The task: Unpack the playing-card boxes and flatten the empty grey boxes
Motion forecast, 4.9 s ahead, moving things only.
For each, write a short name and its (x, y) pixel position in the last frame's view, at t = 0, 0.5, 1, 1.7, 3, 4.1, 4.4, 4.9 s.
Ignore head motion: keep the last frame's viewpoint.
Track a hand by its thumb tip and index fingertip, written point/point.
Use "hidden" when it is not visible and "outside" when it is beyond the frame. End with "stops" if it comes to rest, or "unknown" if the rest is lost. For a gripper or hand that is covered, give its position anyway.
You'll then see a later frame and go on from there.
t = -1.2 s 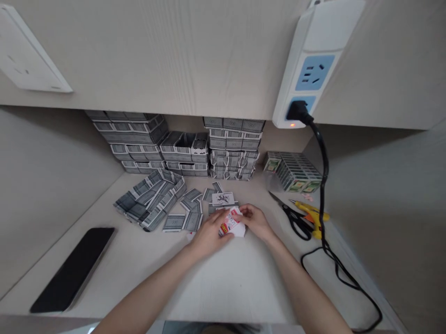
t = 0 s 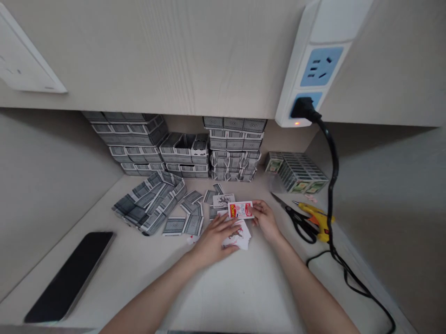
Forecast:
red and orange printed card: (240, 211) (245, 206) (246, 203) (247, 203) (246, 202) (237, 218) (238, 219) (236, 225)
black-and-white joker card: (224, 200) (224, 200) (224, 200) (224, 200) (228, 200) (233, 206) (234, 207) (231, 219)
pile of face-up playing cards: (238, 236) (237, 238) (244, 242) (246, 244) (231, 237) stops
left hand: (237, 250)/(243, 228) (236, 258)/(240, 225) (238, 253)/(247, 236) (244, 258)/(247, 229) (226, 207)/(231, 196) (235, 220)/(234, 201) (237, 222)/(238, 205) (229, 211)/(228, 215)
right hand: (248, 206)/(251, 204) (253, 203)/(253, 200) (253, 203)/(255, 202) (254, 203)/(255, 202) (256, 202)/(257, 204) (246, 210)/(239, 215) (241, 212)/(236, 213) (236, 217)/(235, 220)

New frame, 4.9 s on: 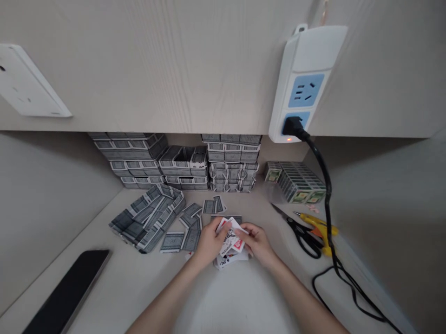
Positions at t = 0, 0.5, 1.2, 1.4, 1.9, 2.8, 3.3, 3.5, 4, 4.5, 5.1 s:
red and orange printed card: (237, 240) (235, 233) (233, 224) (233, 225) stops
black-and-white joker card: (231, 234) (235, 232) (235, 225) stops
right hand: (236, 232)/(236, 235) (241, 225)/(241, 235) (242, 225)/(243, 234) (243, 224)/(240, 228) (242, 225)/(240, 231) (243, 226)/(238, 225) stops

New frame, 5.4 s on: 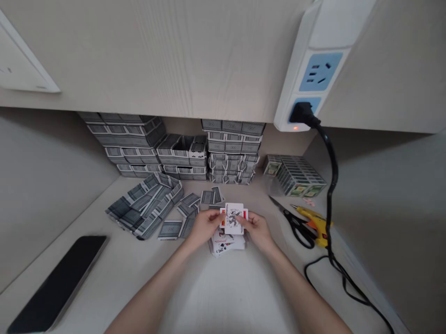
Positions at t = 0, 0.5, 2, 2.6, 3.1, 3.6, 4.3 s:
red and orange printed card: (233, 218) (236, 217) (241, 225) (237, 222) (237, 221) (239, 223) (242, 225)
left hand: (228, 215)/(228, 220) (224, 214)/(227, 222) (228, 218)/(223, 230) (223, 215)/(220, 229) (223, 216)/(218, 221) (225, 218)/(221, 221) (239, 239)/(244, 223)
right hand: (238, 220)/(234, 216) (240, 219)/(236, 213) (232, 228)/(232, 229) (232, 226)/(226, 222) (237, 222)/(231, 218) (238, 222)/(231, 218) (243, 231)/(241, 216)

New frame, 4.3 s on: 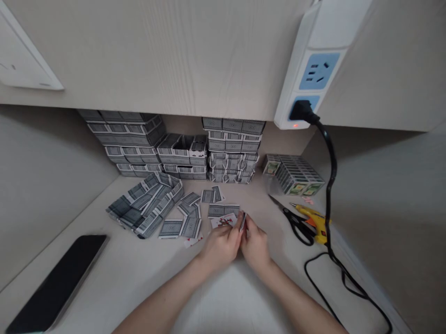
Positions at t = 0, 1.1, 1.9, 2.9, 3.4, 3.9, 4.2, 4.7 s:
red and orange printed card: (242, 223) hidden hidden hidden hidden (235, 230) (236, 233) (230, 232)
black-and-white joker card: (241, 222) (236, 222) (227, 229) (236, 222) (233, 226) (235, 229) (236, 233) (230, 235)
left hand: (240, 236)/(245, 221) (233, 219)/(230, 231) (240, 223)/(243, 218) (231, 216)/(232, 211) (228, 215)/(230, 212) (228, 215)/(229, 215) (227, 218)/(230, 219) (223, 220)/(227, 222)
right hand: (243, 228)/(241, 214) (242, 217)/(236, 227) (233, 226)/(230, 234) (243, 217)/(239, 212) (241, 218)/(237, 213) (243, 218)/(238, 215) (243, 220)/(240, 220) (243, 221)/(237, 221)

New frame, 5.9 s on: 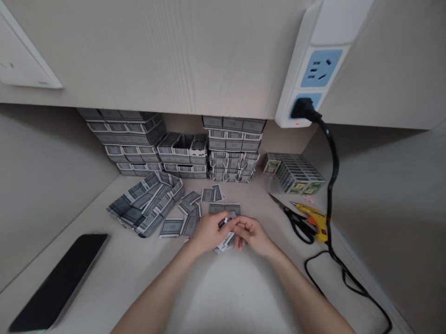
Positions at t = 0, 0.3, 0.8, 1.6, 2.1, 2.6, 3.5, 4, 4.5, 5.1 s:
red and orange printed card: hidden hidden hidden hidden hidden (232, 224) (231, 226) (231, 228) (228, 231) (232, 237)
black-and-white joker card: (225, 238) (226, 239) (226, 233) (231, 219) (227, 224) (231, 221) (230, 223) (230, 225) (227, 229) (232, 236)
left hand: (235, 222)/(227, 229) (235, 219)/(228, 232) (232, 216)/(225, 224) (229, 213)/(226, 216) (228, 213)/(227, 207) (223, 212)/(227, 215) (221, 217)/(226, 216) (222, 217)/(226, 218) (224, 218)/(225, 219) (230, 221)/(230, 223)
right hand: (232, 227)/(231, 229) (232, 228)/(231, 230) (236, 222)/(234, 226) (239, 215)/(240, 217) (234, 220)/(231, 213) (237, 217)/(237, 217) (237, 218)/(235, 214) (237, 218)/(236, 217) (238, 220)/(238, 221) (236, 221)/(227, 232)

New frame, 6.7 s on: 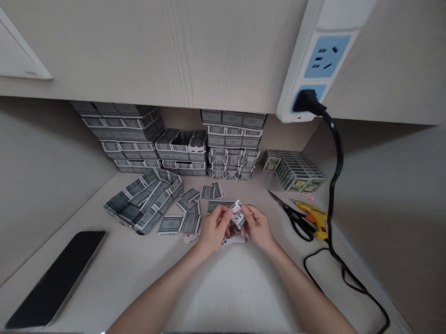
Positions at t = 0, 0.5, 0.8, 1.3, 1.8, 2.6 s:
left hand: (230, 213)/(230, 218) (235, 218)/(230, 227) (230, 214)/(226, 209) (229, 213)/(228, 208) (223, 211)/(221, 194) (226, 214)/(234, 211)
right hand: (242, 209)/(239, 217) (242, 211)/(240, 217) (236, 213)/(238, 206) (235, 213)/(237, 211) (234, 216)/(234, 222) (234, 222)/(229, 224)

